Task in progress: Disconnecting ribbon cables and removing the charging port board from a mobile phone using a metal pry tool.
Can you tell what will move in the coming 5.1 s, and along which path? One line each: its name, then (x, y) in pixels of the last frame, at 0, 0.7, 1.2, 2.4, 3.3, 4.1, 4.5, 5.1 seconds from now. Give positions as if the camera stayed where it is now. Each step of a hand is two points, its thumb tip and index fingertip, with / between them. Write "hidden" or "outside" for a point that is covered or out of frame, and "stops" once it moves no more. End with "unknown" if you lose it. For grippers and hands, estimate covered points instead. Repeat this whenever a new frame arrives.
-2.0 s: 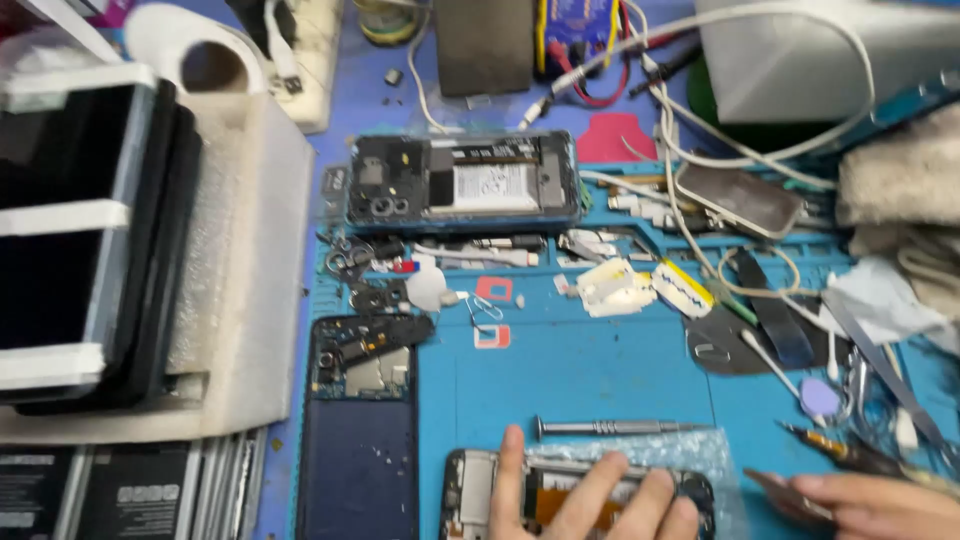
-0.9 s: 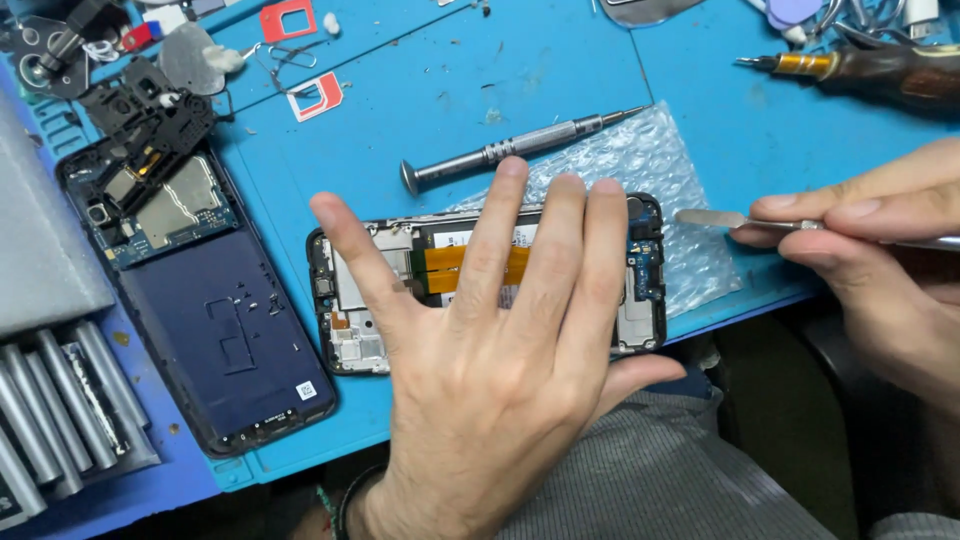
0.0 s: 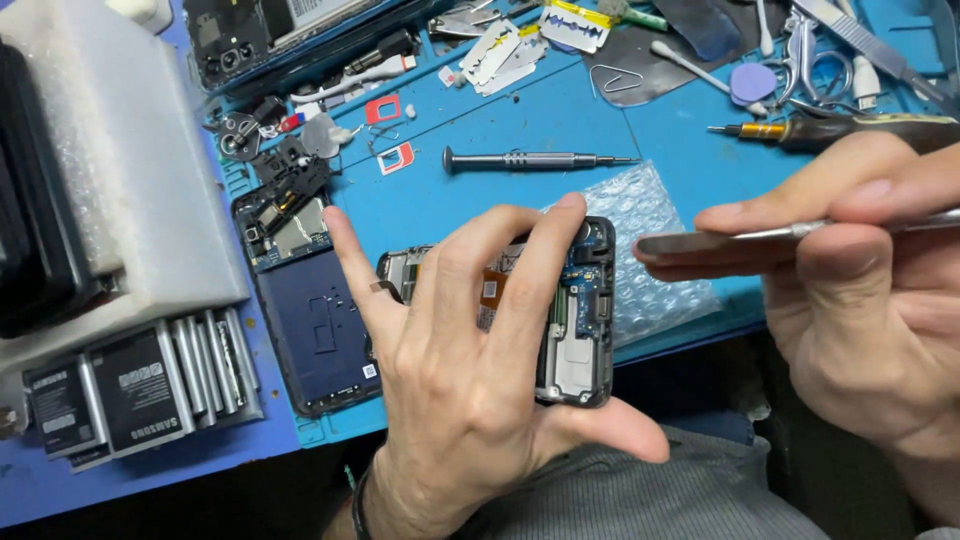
metal pry tool: (840, 229) (787, 249) (788, 253) (791, 247) hidden hidden hidden (836, 262)
opened phone with orange ribbon cable: (495, 307) (484, 318) (492, 317) (510, 303) (510, 306) (499, 290) (499, 276) (492, 285)
blue charging port board: (586, 276) (586, 276) (586, 276) (621, 288) (763, 230) (768, 243) (742, 246) (705, 251)
left hand: (663, 450)/(572, 200) (671, 457)/(572, 213) (686, 462)/(594, 225) (694, 357)/(596, 249) (707, 365)/(593, 238) (586, 343)/(524, 234) (584, 317)/(522, 222) (585, 330)/(505, 223)
right hand: (859, 233)/(855, 188) (798, 232)/(797, 201) (785, 248)/(793, 211) (834, 265)/(778, 227) (790, 222)/(790, 207) (810, 231)/(803, 207) unknown

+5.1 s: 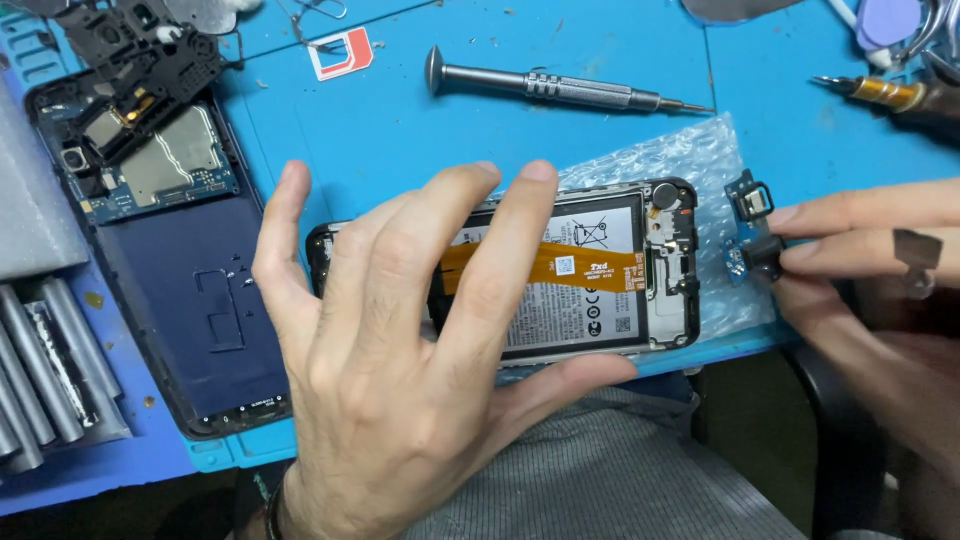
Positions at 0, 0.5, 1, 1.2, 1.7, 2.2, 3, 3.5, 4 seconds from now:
metal pry tool: (918, 267) (895, 294) (892, 299) (889, 298) (883, 299) (876, 303) (877, 300) (877, 280) (866, 296)
blue charging port board: (751, 233) (750, 243) (754, 239) (754, 239) (748, 246) (741, 249) (746, 251) (734, 259) (746, 290)
small black rubber port gasket: (753, 199) (752, 214) (757, 212) (756, 211) (747, 216) (741, 221) (740, 220) (714, 234) hidden
left hand: (642, 358)/(537, 183) (647, 353)/(545, 191) (651, 349)/(545, 193) (647, 351)/(545, 193) (644, 353)/(549, 196) (646, 342)/(543, 190) (648, 342)/(540, 184) (655, 343)/(563, 199) (717, 290)/(716, 254)
right hand: (782, 267)/(802, 266) (779, 292)/(799, 274) (782, 289)/(802, 277) (778, 291)/(802, 279) (773, 299)/(800, 281) (775, 300)/(801, 282) (781, 304)/(806, 280) (772, 273)/(799, 275) (780, 319)/(779, 289)

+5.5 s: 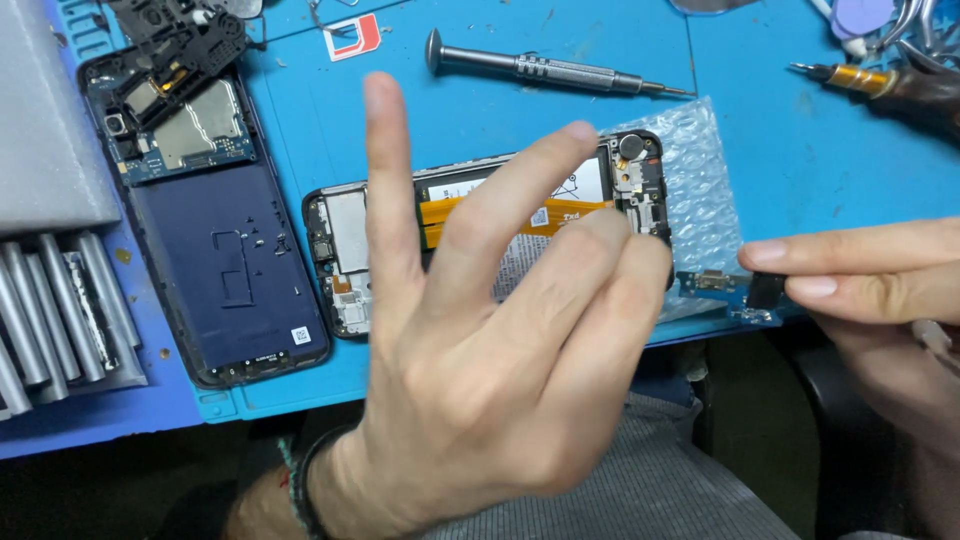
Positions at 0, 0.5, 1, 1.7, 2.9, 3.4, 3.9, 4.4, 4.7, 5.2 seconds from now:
metal pry tool: hidden hidden hidden hidden hidden (931, 243) (928, 244) (926, 234) (906, 236) (898, 241)
blue charging port board: (732, 289) (780, 239) (809, 207) (727, 261) (675, 220) (714, 242) (714, 240) (719, 241) (721, 242) (722, 252)
small black rubber port gasket: hidden (28, 225) (204, 217) (255, 210) stops
left hand: (624, 259)/(637, 260) (2, 168)/(48, 191) (209, 167)/(161, 171) (678, 265)/(667, 207) (577, 235)/(634, 200) (577, 233)/(627, 208) (577, 230)/(626, 205) (566, 244)/(618, 218) (573, 241)/(617, 231) (576, 237)/(617, 248)

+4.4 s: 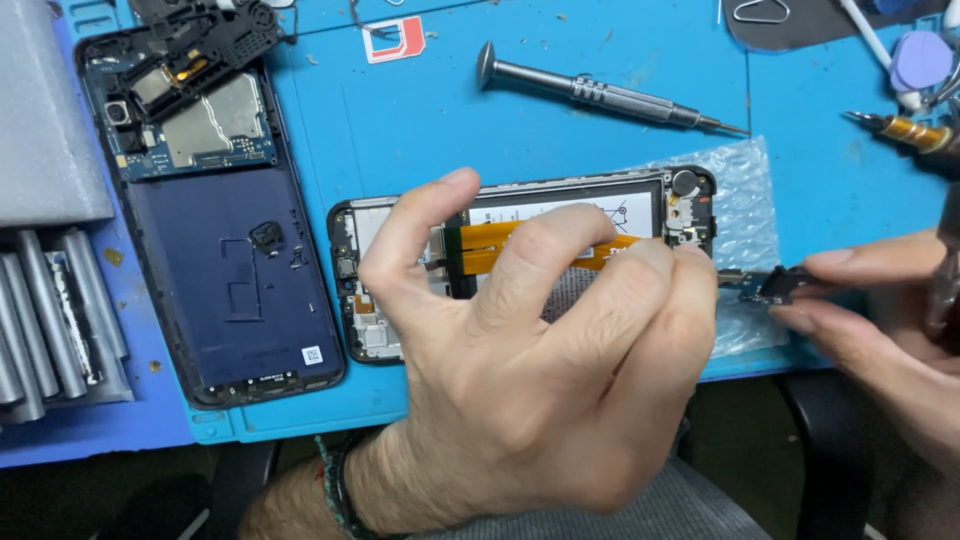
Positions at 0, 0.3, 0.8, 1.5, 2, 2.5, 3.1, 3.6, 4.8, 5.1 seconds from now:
metal pry tool: (945, 285) (929, 287) (923, 292) (930, 289) (928, 292) (928, 291) (928, 289) (924, 293) (883, 321) (876, 326)
blue charging port board: (758, 283) (762, 286) (764, 297) (751, 286) (752, 285) (753, 284) (752, 285) (753, 284) (774, 317) (762, 291)
left hand: (648, 301)/(688, 269) (655, 298)/(686, 282) (661, 295)/(685, 300) (669, 288)/(690, 312) (677, 305)/(693, 311) (672, 309)/(692, 310) (669, 313)/(692, 310) (675, 316)/(695, 307) (718, 293)/(734, 295) (714, 285)/(727, 276)
right hand: (793, 310)/(819, 266) (783, 306)/(811, 274) (805, 309)/(808, 264) (787, 316)/(832, 252) (782, 318)/(836, 249) (775, 319)/(837, 250) (779, 317)/(840, 254) (780, 303)/(841, 255) outside outside/(898, 301)

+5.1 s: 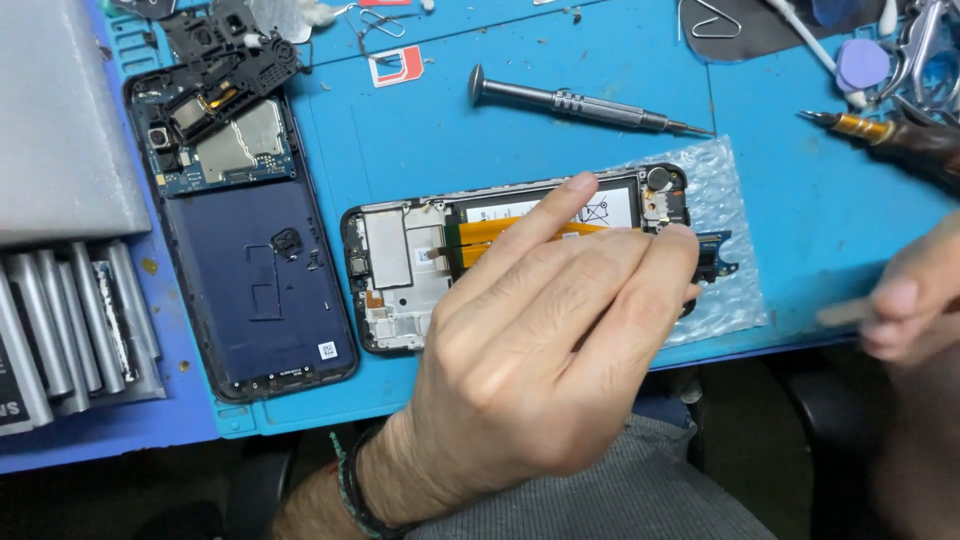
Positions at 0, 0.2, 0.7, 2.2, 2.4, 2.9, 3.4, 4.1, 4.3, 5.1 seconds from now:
metal pry tool: (855, 312) (821, 207) (849, 244) (838, 239) (836, 237) (836, 244) (850, 274) outside outside outside
blue charging port board: (711, 256) (713, 248) (697, 240) (693, 242) (691, 242) (693, 246) (702, 253) hidden hidden hidden
left hand: (670, 253)/(684, 248) (665, 256)/(686, 241) (635, 266)/(676, 237) (628, 268)/(670, 242) (626, 269)/(670, 241) (631, 271)/(671, 244) (666, 261)/(681, 246) (745, 288)/(764, 266) (741, 288)/(750, 289) (735, 306)/(728, 321)
right hand: (958, 323)/(876, 288) (948, 220)/(868, 185) (898, 225)/(861, 210) (887, 229)/(884, 209) (873, 227)/(872, 207) (874, 233)/(871, 202) (880, 279)/(884, 254) (832, 252)/(856, 245) (838, 249)/(850, 248) (889, 266)/(813, 232)

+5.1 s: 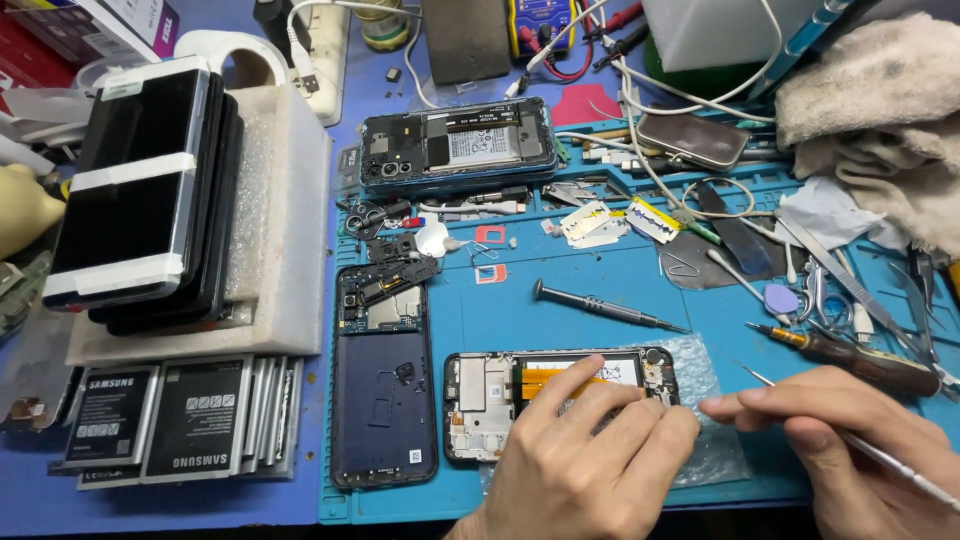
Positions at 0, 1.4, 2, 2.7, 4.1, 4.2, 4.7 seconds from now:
metal pry tool: (870, 450) (716, 410) (724, 425) (734, 427) (782, 427) (781, 449) (810, 461)
blue charging port board: hidden hidden hidden hidden (714, 388) (712, 392) (730, 401)
left hand: (669, 415)/(676, 431) (695, 411)/(690, 404) (681, 388)/(683, 420) (680, 406)/(691, 411) (664, 403)/(678, 416) (662, 413)/(676, 422) (656, 423)/(673, 432)
right hand: (779, 415)/(738, 393) (716, 454)/(690, 434) (738, 502)/(684, 433) (736, 486)/(689, 428) (728, 420)/(755, 373) (729, 416)/(755, 369) (742, 425)/(769, 369)

